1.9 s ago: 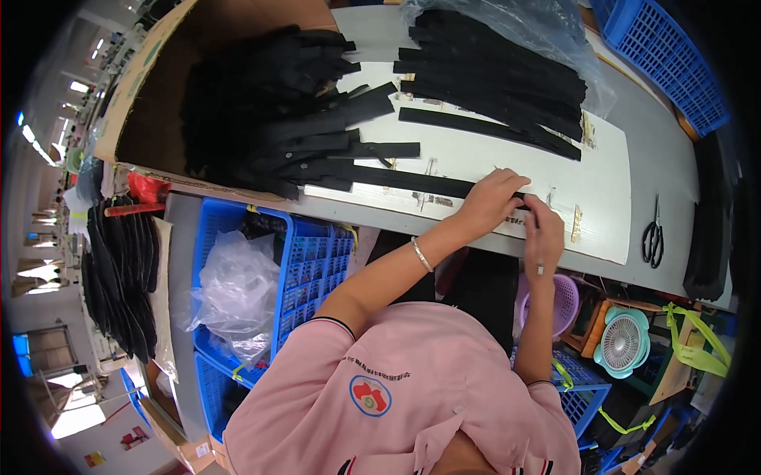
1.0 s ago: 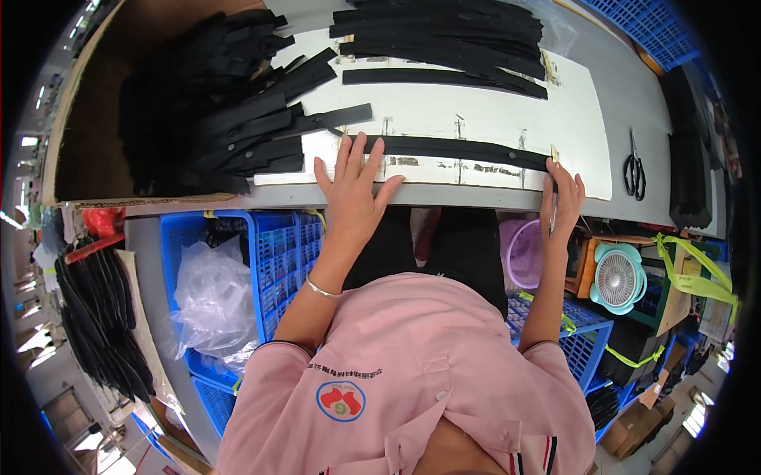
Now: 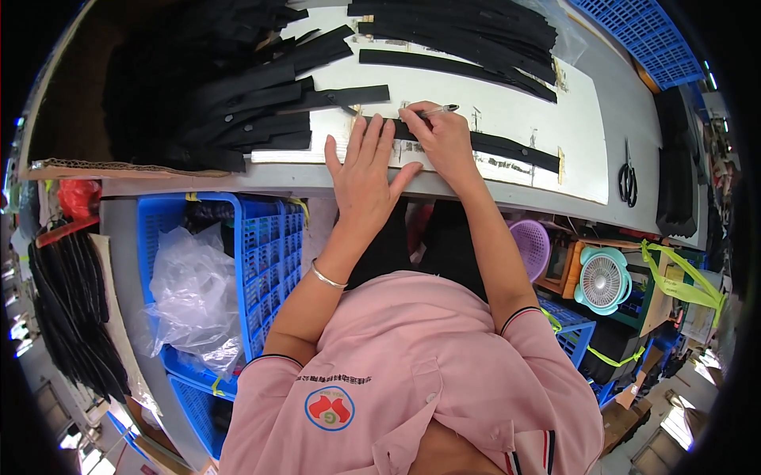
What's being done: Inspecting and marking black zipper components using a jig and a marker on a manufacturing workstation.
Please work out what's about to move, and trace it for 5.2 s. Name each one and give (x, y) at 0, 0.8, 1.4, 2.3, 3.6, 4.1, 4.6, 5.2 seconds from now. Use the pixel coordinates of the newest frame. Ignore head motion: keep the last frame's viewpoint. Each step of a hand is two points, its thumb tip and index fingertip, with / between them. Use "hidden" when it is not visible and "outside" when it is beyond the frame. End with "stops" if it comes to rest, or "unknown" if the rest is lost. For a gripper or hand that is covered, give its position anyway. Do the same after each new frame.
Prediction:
marking pen: (438, 110) (476, 119) (501, 124) (491, 127) (556, 147) (569, 157) (532, 147) (540, 141)
black zipper strip: (473, 141) (462, 142) (456, 141) (456, 139) hidden (458, 142) (437, 119) (458, 74)
black zipper strip: (323, 99) (323, 99) (323, 99) (323, 99) (323, 99) (323, 99) (323, 99) (337, 84)
left hand: (415, 166)/(389, 127) (412, 166)/(385, 128) (408, 168)/(383, 128) (456, 147)/(455, 140) unknown
right hand: (404, 115)/(408, 111) (427, 121)/(422, 125) (473, 122)/(474, 125) (470, 132)/(469, 135) (533, 140)/(528, 146) (539, 144)/(534, 151) (505, 138)/(527, 128) (535, 113)/(546, 109)

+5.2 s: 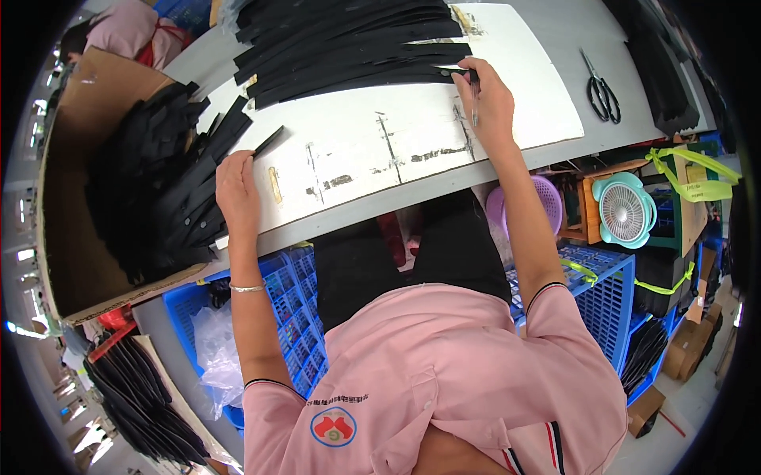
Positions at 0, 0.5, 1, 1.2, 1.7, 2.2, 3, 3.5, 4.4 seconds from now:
marking pen: (473, 104) (440, 184) (509, 168) (512, 164) (427, 129) (354, 134) (345, 148) (432, 111) (422, 119)
black zipper strip: (256, 152) (332, 167) (383, 150) (382, 149) (366, 155) (378, 150) (378, 151) (377, 152) (383, 148)
left hand: (253, 162)/(251, 149) (400, 143)/(399, 126) (353, 196)/(336, 169) (333, 205)/(312, 177) (335, 200)/(312, 175) (339, 198)/(315, 175) unknown
right hand: (454, 78)/(463, 67) (427, 157)/(437, 139) (487, 145)/(491, 121) (494, 142)/(495, 120) (379, 135)/(375, 132) (321, 155)/(327, 154) (323, 170)/(330, 169) (398, 119)/(399, 123) (393, 132)/(397, 136)

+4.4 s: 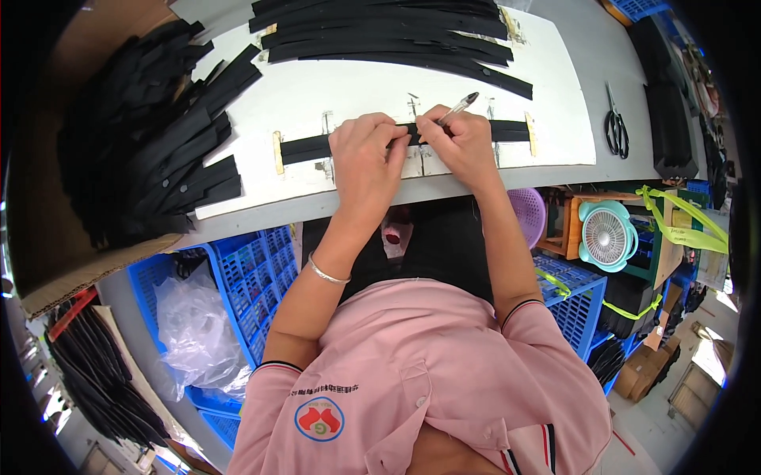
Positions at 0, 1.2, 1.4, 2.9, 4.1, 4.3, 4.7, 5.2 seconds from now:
marking pen: (453, 112) (522, 111) (517, 116) (546, 118) (523, 192) (533, 190) (526, 166) (373, 108)
black zipper strip: (408, 133) (403, 135) (405, 135) (397, 71) stops
black zipper strip: hidden hidden hidden (184, 155) (401, 135) (406, 135) (404, 135) (417, 135)
left hand: (403, 140)/(401, 134) (480, 136)/(478, 125) (480, 136)/(478, 126) (206, 152)/(201, 132) (393, 167)/(388, 136) (360, 182)/(341, 145) (350, 186)/(320, 149) (355, 184)/(324, 147)
right hand: (420, 119)/(421, 123) (492, 108)/(488, 113) (491, 109)/(488, 115) (509, 111)/(502, 117) (511, 157)/(518, 134) (523, 157)/(528, 139) (482, 136)/(480, 124) (336, 127)/(339, 124)

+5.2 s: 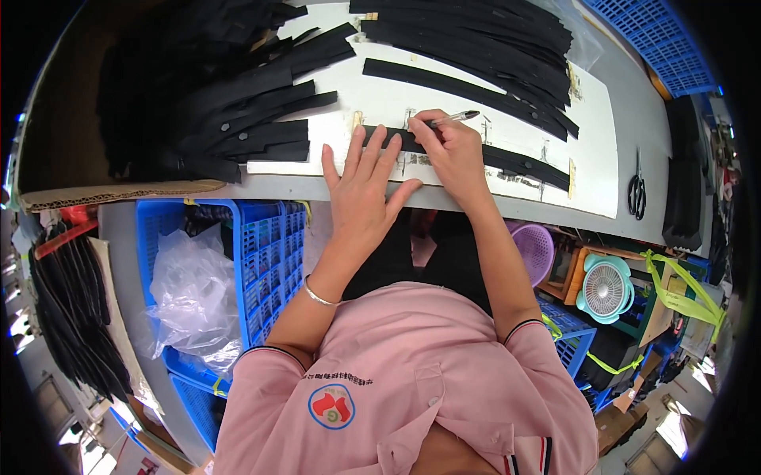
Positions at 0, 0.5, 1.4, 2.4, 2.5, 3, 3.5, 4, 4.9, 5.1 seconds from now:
marking pen: (449, 119) (443, 125) (522, 139) (535, 154) (576, 166) (572, 163) (560, 162) (561, 160) (540, 176) (540, 169)
black zipper strip: (483, 154) (478, 154) (471, 153) (470, 153) (468, 153) (465, 152) (467, 153) (462, 151) (471, 106) (476, 100)
right hand: (412, 126)/(413, 124) (411, 134)/(411, 135) (489, 136)/(487, 140) (498, 157)/(494, 157) (531, 158)/(524, 158) (547, 153)/(541, 154) (542, 154)/(539, 156) (535, 162)/(532, 165) (529, 155)/(545, 136) (530, 151)/(544, 133)

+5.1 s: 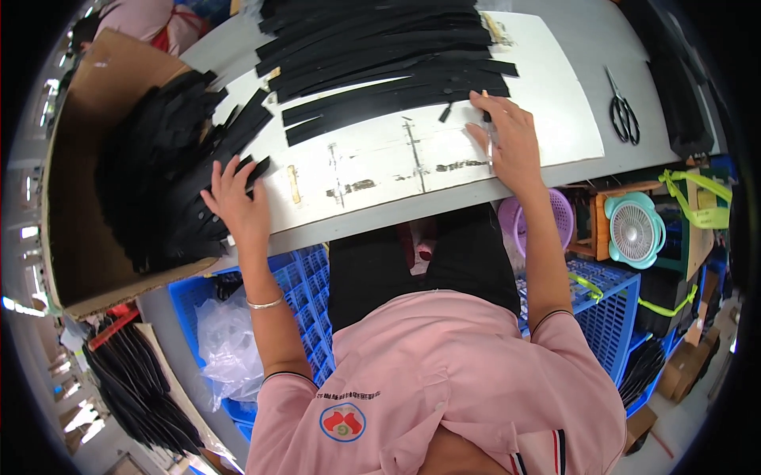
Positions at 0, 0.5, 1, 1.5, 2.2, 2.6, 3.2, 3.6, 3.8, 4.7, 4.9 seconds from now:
marking pen: (490, 140) (502, 149) (500, 147) (493, 179) (504, 185) (531, 185) (528, 176) (412, 138) (379, 133) (368, 150) (415, 131)
black zipper strip: hidden hidden (212, 159) (336, 166) (396, 152) (409, 156) (403, 155) (403, 156) (414, 155) (416, 154) (402, 157)
left hand: (255, 180)/(252, 168) (337, 151)/(342, 140) (249, 160)/(249, 155) (443, 129)/(448, 105) (423, 149)/(422, 133) (364, 200)/(346, 169) (350, 204)/(328, 177) stops
right hand: (472, 126)/(478, 101) (483, 122)/(489, 107) (483, 122)/(488, 107) (477, 141)/(483, 126) (487, 174)/(495, 149) (511, 162)/(516, 141) (507, 152)/(508, 129) (363, 150)/(356, 142) (344, 152)/(345, 149) (343, 170)/(346, 169) (368, 162)/(367, 165)

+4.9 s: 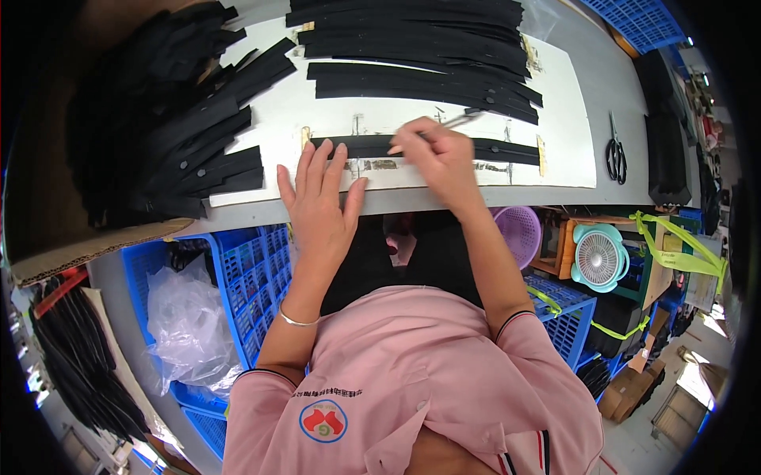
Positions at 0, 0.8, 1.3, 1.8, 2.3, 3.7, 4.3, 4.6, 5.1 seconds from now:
marking pen: (449, 123) (484, 126) (477, 129) (510, 135) (543, 136) (557, 144) (552, 141) (547, 140) (541, 145)
black zipper strip: (426, 146) (434, 146) (432, 145) (435, 145) (429, 146) (422, 81) (430, 80) stops
black zipper strip: hidden hidden hidden hidden hidden hidden (207, 139) (189, 147) (339, 152)
left hand: (359, 182)/(342, 150) (434, 157)/(433, 144) (431, 155)/(430, 146) (428, 154)/(427, 148) (483, 153)/(484, 146) (473, 92)/(483, 73) (268, 123)/(262, 103) (240, 116)/(237, 113) (459, 139)/(456, 131)
right hand: (394, 141)/(389, 145) (448, 125)/(447, 128) (444, 131)/(445, 134) (476, 139)/(469, 144) (515, 130)/(508, 133) (528, 137)/(520, 140) (524, 134)/(517, 136) (522, 132)/(515, 135) (533, 132)/(528, 120)

